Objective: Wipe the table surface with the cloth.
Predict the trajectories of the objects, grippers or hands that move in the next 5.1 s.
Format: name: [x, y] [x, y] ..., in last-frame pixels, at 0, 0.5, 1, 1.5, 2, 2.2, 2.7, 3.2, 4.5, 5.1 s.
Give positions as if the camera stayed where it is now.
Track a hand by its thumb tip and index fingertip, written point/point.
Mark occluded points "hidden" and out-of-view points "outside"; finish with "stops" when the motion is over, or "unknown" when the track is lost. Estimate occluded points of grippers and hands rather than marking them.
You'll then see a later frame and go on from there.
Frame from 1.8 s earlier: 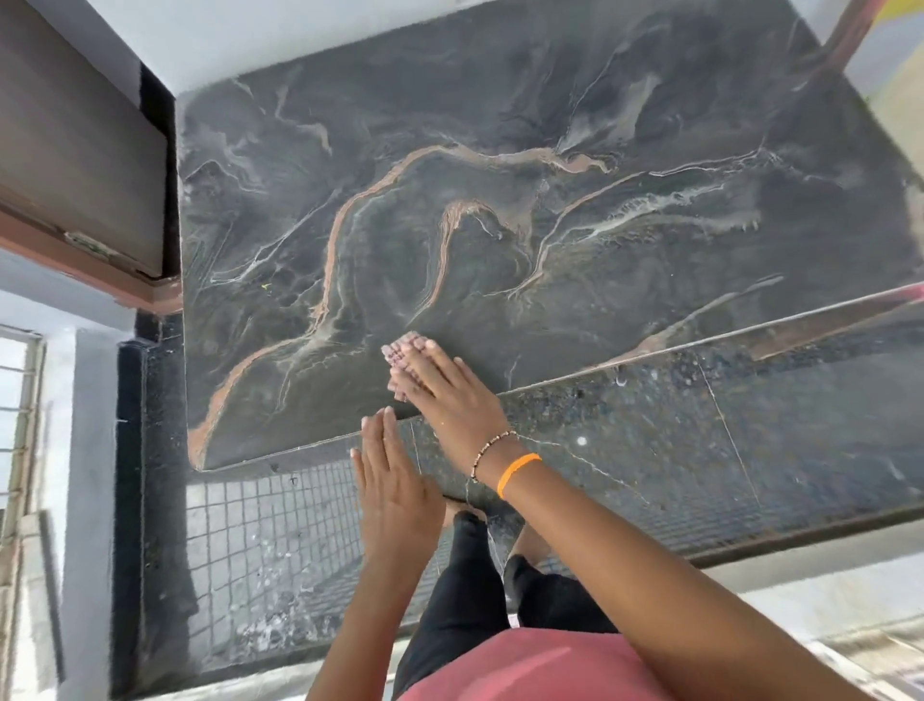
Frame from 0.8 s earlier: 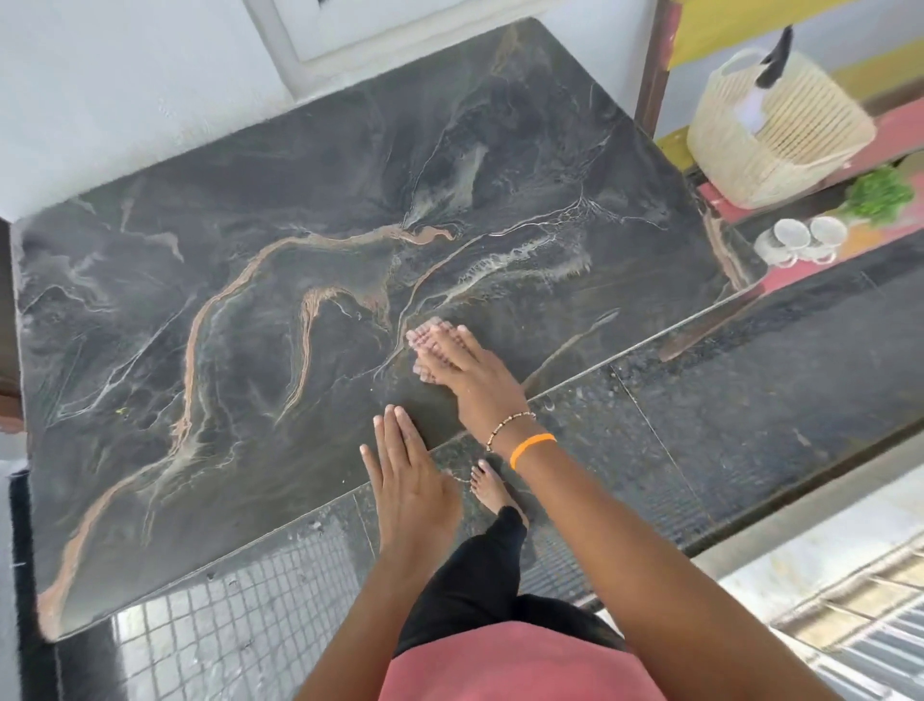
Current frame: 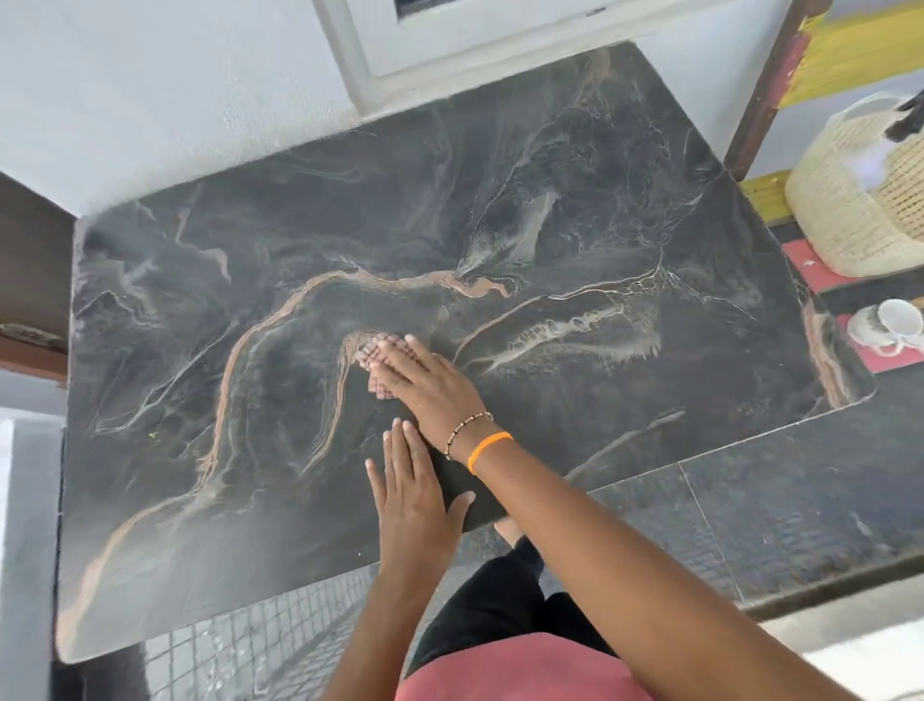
red checkered cloth: [381, 361] [754, 275] [569, 250] [701, 223] [748, 356] [777, 403] [577, 387] [712, 429] outside [897, 223]
left hand: [465, 480]/[399, 418] [554, 450]/[500, 365] [635, 416]/[573, 338] [698, 439]/[627, 357] [728, 466]/[683, 390] [772, 514]/[733, 437] [764, 546]/[680, 497] [764, 530]/[674, 484] outside outside/[902, 179]
right hand: [413, 391]/[378, 356] [757, 322]/[760, 263] [610, 277]/[578, 230] [764, 250]/[742, 186] [837, 360]/[769, 336] [871, 405]/[807, 385] [665, 369]/[608, 373] [780, 387]/[731, 428] outside outside

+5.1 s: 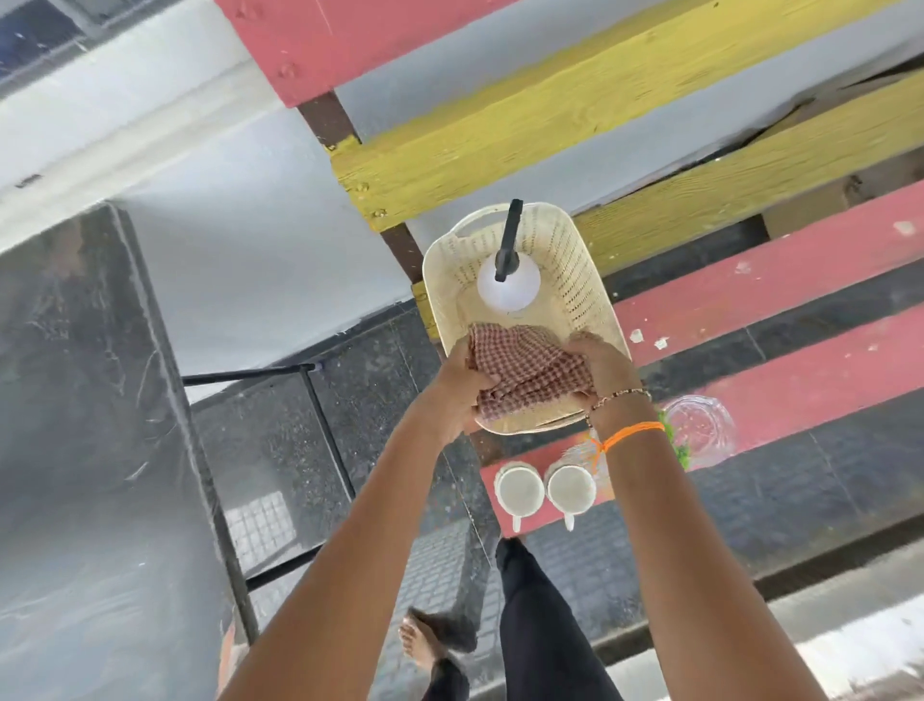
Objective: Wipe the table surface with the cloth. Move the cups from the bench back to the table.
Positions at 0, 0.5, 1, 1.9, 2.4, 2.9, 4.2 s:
red checkered cloth: [525, 367] [521, 348] [528, 355] stops
white ceramic cup: [520, 490] [520, 490] [520, 490] [338, 507] outside outside outside
white ceramic cup: [570, 489] [570, 489] [570, 489] [391, 518] outside outside outside
left hand: [494, 386]/[488, 340] [492, 375]/[495, 346] [521, 534]/[518, 520] [328, 566]/[334, 593] outside outside outside
right hand: [556, 343]/[569, 344] [580, 362]/[562, 354] [593, 521]/[593, 507] [384, 547]/[371, 603] outside outside outside

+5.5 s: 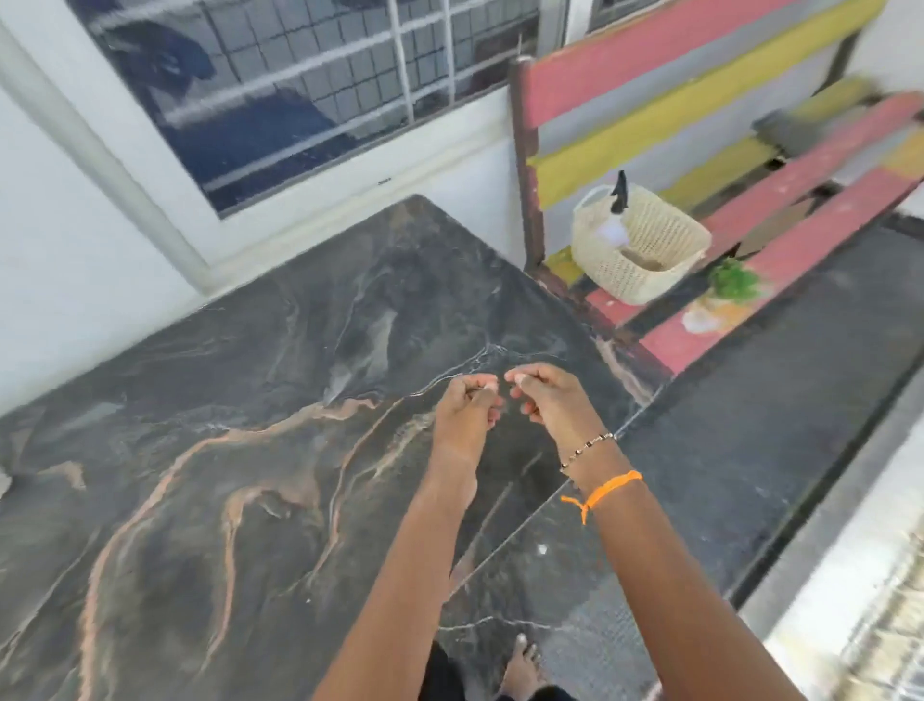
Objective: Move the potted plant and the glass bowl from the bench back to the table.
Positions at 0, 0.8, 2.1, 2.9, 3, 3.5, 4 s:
small green potted plant: [732, 282] [732, 282] [727, 295] [662, 239] [626, 238] [416, 239] [366, 220]
clear glass bowl: [761, 272] [761, 272] [739, 296] [696, 227] [658, 224] [458, 243] [412, 221]
left hand: [492, 391]/[499, 384] [777, 275]/[788, 269] [728, 302]/[716, 293] [687, 253]/[669, 239] [651, 249]/[628, 238] [432, 254]/[425, 237] [372, 241]/[363, 236]
right hand: [519, 380]/[501, 379] [842, 253]/[829, 246] [767, 292]/[769, 289] [723, 222]/[737, 214] [686, 219]/[698, 212] [481, 235]/[490, 226] [431, 218]/[437, 210]

